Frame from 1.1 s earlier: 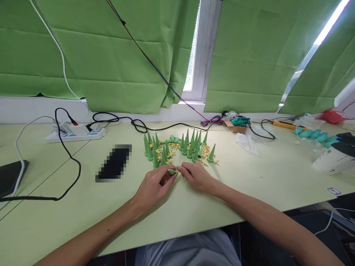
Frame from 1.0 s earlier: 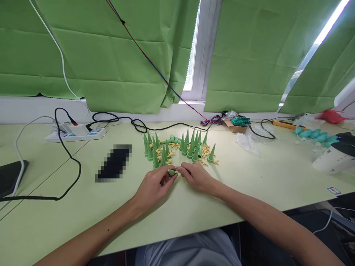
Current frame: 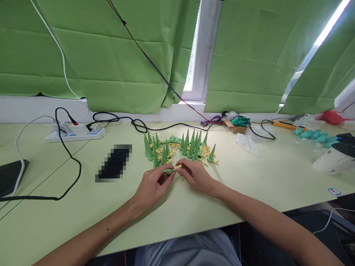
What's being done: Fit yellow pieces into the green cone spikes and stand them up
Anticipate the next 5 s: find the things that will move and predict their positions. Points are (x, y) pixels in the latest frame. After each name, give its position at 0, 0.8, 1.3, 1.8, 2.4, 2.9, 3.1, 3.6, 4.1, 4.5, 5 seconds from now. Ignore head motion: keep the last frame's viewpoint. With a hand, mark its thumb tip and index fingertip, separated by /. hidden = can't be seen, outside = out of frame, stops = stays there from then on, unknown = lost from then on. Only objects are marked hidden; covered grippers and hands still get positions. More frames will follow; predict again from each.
green cone spike: (169, 171) (170, 173) (171, 175) (169, 173) (172, 176) (174, 179) (175, 180) (175, 181) (176, 182) stops
small yellow piece: (177, 168) (177, 171) (177, 172) (176, 170) (177, 173) (179, 175) (179, 175) (180, 176) (180, 177) (181, 178) (182, 180)
left hand: (174, 174)/(175, 170) (174, 175)/(176, 171) (174, 177)/(177, 173) (174, 175)/(175, 172) (175, 179)/(177, 176) (176, 182)/(179, 181) (177, 182)/(179, 182) (176, 182)/(180, 183) (174, 184)/(180, 184) stops
right hand: (177, 169)/(176, 169) (178, 169)/(185, 177) (178, 168)/(188, 178) (177, 169)/(180, 174) (178, 169)/(186, 176) (178, 169)/(188, 178) (178, 169)/(186, 176) (180, 170)/(179, 174) (180, 170)/(179, 173) (181, 172)/(178, 172) (184, 176)/(178, 173)

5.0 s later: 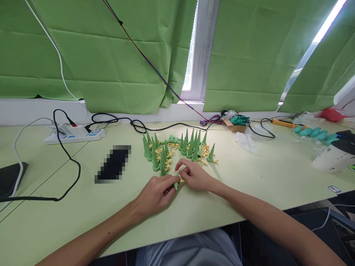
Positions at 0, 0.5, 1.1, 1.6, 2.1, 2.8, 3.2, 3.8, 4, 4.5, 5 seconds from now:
green cone spike: (176, 184) (176, 184) (171, 176) (167, 172) (167, 174) (169, 175) (169, 177) (167, 174) (168, 175) (172, 180) (171, 178)
small yellow piece: (181, 180) (181, 180) (177, 174) (175, 169) (175, 170) (176, 171) (176, 173) (179, 169) (179, 171) (177, 177) (177, 175)
left hand: (175, 185)/(181, 185) (175, 185)/(181, 184) (176, 178)/(177, 176) (174, 175)/(175, 174) (175, 176)/(175, 172) (175, 177)/(175, 173) (175, 178)/(176, 174) (175, 176)/(175, 174) (174, 177)/(175, 175) (175, 181)/(178, 178) (176, 180)/(178, 175)
right hand: (184, 176)/(178, 173) (184, 175)/(179, 175) (178, 167)/(178, 170) (176, 170)/(175, 170) (176, 170)/(177, 171) (177, 170)/(184, 176) (177, 169)/(188, 177) (174, 175)/(179, 175) (175, 175)/(178, 175) (176, 172)/(187, 180) (178, 170)/(186, 178)

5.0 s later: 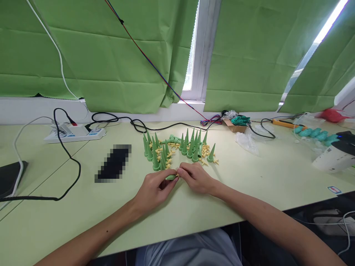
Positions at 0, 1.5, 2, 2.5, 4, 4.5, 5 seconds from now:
green cone spike: (171, 177) (176, 185) (176, 186) (176, 186) (167, 172) (169, 174) (170, 177)
left hand: (176, 179)/(178, 175) (173, 185)/(180, 183) (172, 184)/(181, 184) (172, 184)/(181, 185) (175, 175)/(174, 177) (175, 177)/(176, 172) (175, 179)/(177, 174)
right hand: (178, 170)/(186, 178) (180, 172)/(177, 169) (182, 173)/(175, 171) (184, 175)/(175, 173) (177, 169)/(178, 173) (177, 170)/(182, 176) (178, 170)/(188, 177)

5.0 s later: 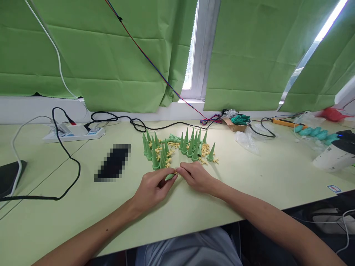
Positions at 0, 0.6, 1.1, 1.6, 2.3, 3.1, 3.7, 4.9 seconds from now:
green cone spike: (170, 177) (168, 174) (169, 175) (172, 179) (173, 179) (170, 175) (167, 170) (167, 170)
right hand: (177, 169)/(187, 177) (177, 170)/(183, 176) (175, 172)/(184, 177) (177, 170)/(185, 180) (177, 169)/(185, 181) (178, 167)/(180, 171) (178, 170)/(173, 168) (177, 171)/(175, 171)

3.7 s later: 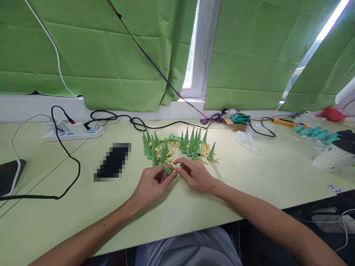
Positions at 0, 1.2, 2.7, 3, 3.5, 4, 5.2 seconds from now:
green cone spike: (167, 169) (167, 170) (167, 171) (168, 173) (170, 176) (170, 176) (173, 179)
right hand: (178, 169)/(173, 167) (177, 170)/(175, 171) (178, 169)/(180, 175) (178, 170)/(180, 175) (178, 170)/(184, 176) (178, 168)/(187, 176) (177, 169)/(183, 181)

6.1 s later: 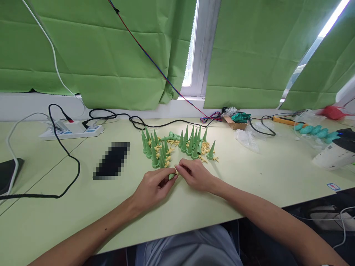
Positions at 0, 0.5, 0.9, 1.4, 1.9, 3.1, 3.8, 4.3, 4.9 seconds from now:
green cone spike: (171, 176) (170, 174) (166, 168) (166, 169) (167, 170) (168, 171) (168, 171) (171, 175) (172, 177)
right hand: (177, 168)/(182, 175) (177, 167)/(179, 172) (176, 169)/(173, 167) (176, 168)/(178, 172) (176, 168)/(183, 175) (176, 168)/(182, 176) (174, 172)/(183, 176) (176, 169)/(185, 180) (176, 168)/(183, 177)

